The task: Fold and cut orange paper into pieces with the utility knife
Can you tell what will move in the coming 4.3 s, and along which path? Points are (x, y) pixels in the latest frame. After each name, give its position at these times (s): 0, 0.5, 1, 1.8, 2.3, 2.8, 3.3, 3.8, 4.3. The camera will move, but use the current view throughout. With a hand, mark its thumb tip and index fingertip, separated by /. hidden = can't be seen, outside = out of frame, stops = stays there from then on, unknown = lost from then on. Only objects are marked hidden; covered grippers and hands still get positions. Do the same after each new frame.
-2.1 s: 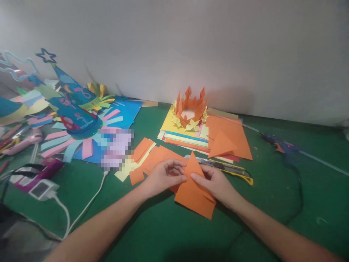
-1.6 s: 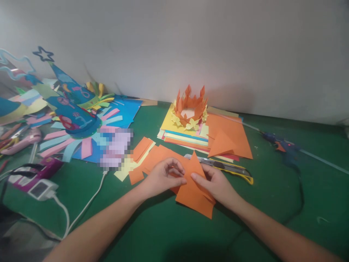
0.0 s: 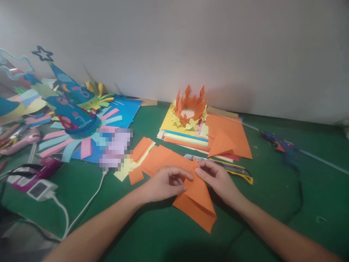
folded orange paper: (196, 196) (197, 203) (197, 203) (192, 187) (187, 190) stops
left hand: (187, 189)/(192, 182) (188, 192)/(194, 187) (187, 191)/(194, 187) (180, 179)/(183, 177) (174, 177)/(179, 176) (176, 186)/(179, 173) (178, 191)/(178, 171) stops
right hand: (195, 169)/(197, 173) (196, 169)/(202, 176) (196, 168)/(203, 176) (193, 174)/(195, 153) (188, 186)/(180, 185) stops

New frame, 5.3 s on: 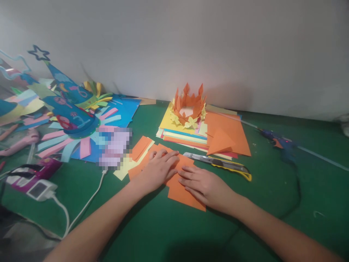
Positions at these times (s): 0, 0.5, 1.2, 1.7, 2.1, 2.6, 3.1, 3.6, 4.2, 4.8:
left hand: (177, 168)/(178, 162) (178, 173)/(178, 163) (177, 191)/(181, 160) (177, 192)/(180, 160) (177, 191)/(180, 160) (177, 191)/(181, 160) (178, 173)/(179, 161) (179, 172)/(181, 157) (178, 173)/(182, 156) (176, 172)/(189, 163)
right hand: (187, 186)/(178, 181) (187, 183)/(180, 183) (187, 185)/(178, 183) (187, 185)/(178, 182) (187, 185)/(177, 183) (187, 185)/(178, 183) (186, 187)/(177, 183) (187, 176)/(186, 180) (197, 193)/(209, 205) (191, 180)/(194, 178)

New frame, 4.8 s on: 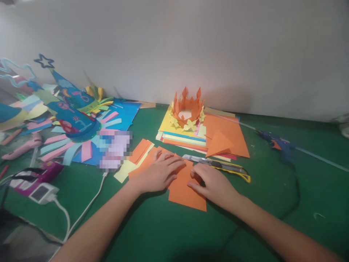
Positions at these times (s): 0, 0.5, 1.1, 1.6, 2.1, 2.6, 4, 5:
folded orange paper: (185, 186) (185, 176) (191, 168) (177, 181) (173, 178) (173, 176) (174, 166) (173, 165)
left hand: (176, 174)/(188, 165) (176, 164)/(175, 168) (172, 161)/(178, 161) (168, 161)/(176, 165) (164, 165)/(172, 168) (169, 171)/(171, 178) (165, 169)/(170, 171) (166, 170)/(173, 174)
right hand: (190, 182)/(194, 180) (196, 171)/(196, 176) (198, 173)/(196, 169) (196, 179)/(185, 182) (189, 182)/(185, 184) (187, 178)/(183, 179) (185, 176)/(177, 177) (183, 181)/(172, 177)

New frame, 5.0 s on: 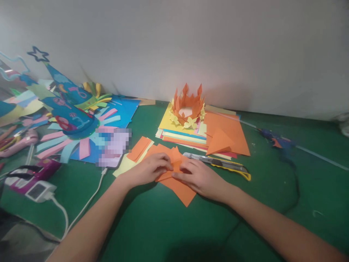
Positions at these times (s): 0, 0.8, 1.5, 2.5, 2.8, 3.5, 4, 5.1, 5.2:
left hand: (166, 168)/(173, 172) (166, 168)/(176, 173) (168, 172)/(177, 175) (167, 173)/(180, 167) (168, 174)/(180, 166) (167, 174)/(180, 167) (163, 175)/(177, 168) (167, 182)/(174, 171) (169, 177)/(173, 171)
right hand: (183, 179)/(172, 175) (183, 178)/(176, 176) (186, 176)/(180, 173) (186, 178)/(180, 174) (183, 182)/(176, 176) (186, 181)/(178, 177) (180, 190)/(173, 181) (192, 172)/(195, 180) (196, 167)/(193, 165)

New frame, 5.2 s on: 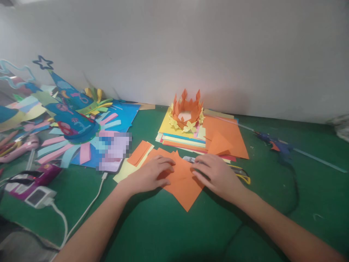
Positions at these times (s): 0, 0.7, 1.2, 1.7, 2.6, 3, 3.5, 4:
yellow utility knife: (227, 168) (212, 168) (214, 170) (214, 171) (212, 169) (211, 171) (208, 173) (206, 176)
left hand: (170, 181)/(174, 175) (167, 180)/(175, 176) (171, 179)/(181, 173) (169, 172)/(180, 171) (168, 169)/(179, 167) (168, 168)/(179, 167) (167, 166)/(175, 170) (166, 166)/(174, 170)
right hand: (196, 170)/(192, 169) (204, 167)/(194, 163) (203, 174)/(191, 174) (204, 174)/(191, 175) (202, 171)/(189, 170) (203, 173)/(190, 172) (200, 175)/(187, 174) (196, 177)/(185, 176)

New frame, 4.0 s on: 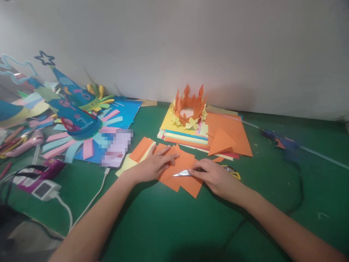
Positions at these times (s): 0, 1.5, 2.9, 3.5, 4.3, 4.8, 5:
folded orange paper: (181, 162) (180, 161) (181, 161) (180, 161) (213, 126) (216, 129) (216, 129)
yellow utility knife: (208, 172) (203, 176) (199, 180) (199, 180) (199, 180) (202, 176) (209, 157)
left hand: (167, 163)/(176, 167) (167, 163)/(173, 169) (175, 172)/(182, 157) (171, 168)/(175, 159) (173, 166)/(171, 151) (173, 170)/(172, 152) (173, 169)/(172, 151)
right hand: (198, 174)/(186, 172) (194, 178)/(182, 175) (198, 168)/(187, 165) (192, 163)/(173, 153) (224, 127)/(219, 118) (203, 178)/(199, 177) (208, 159)/(205, 155)

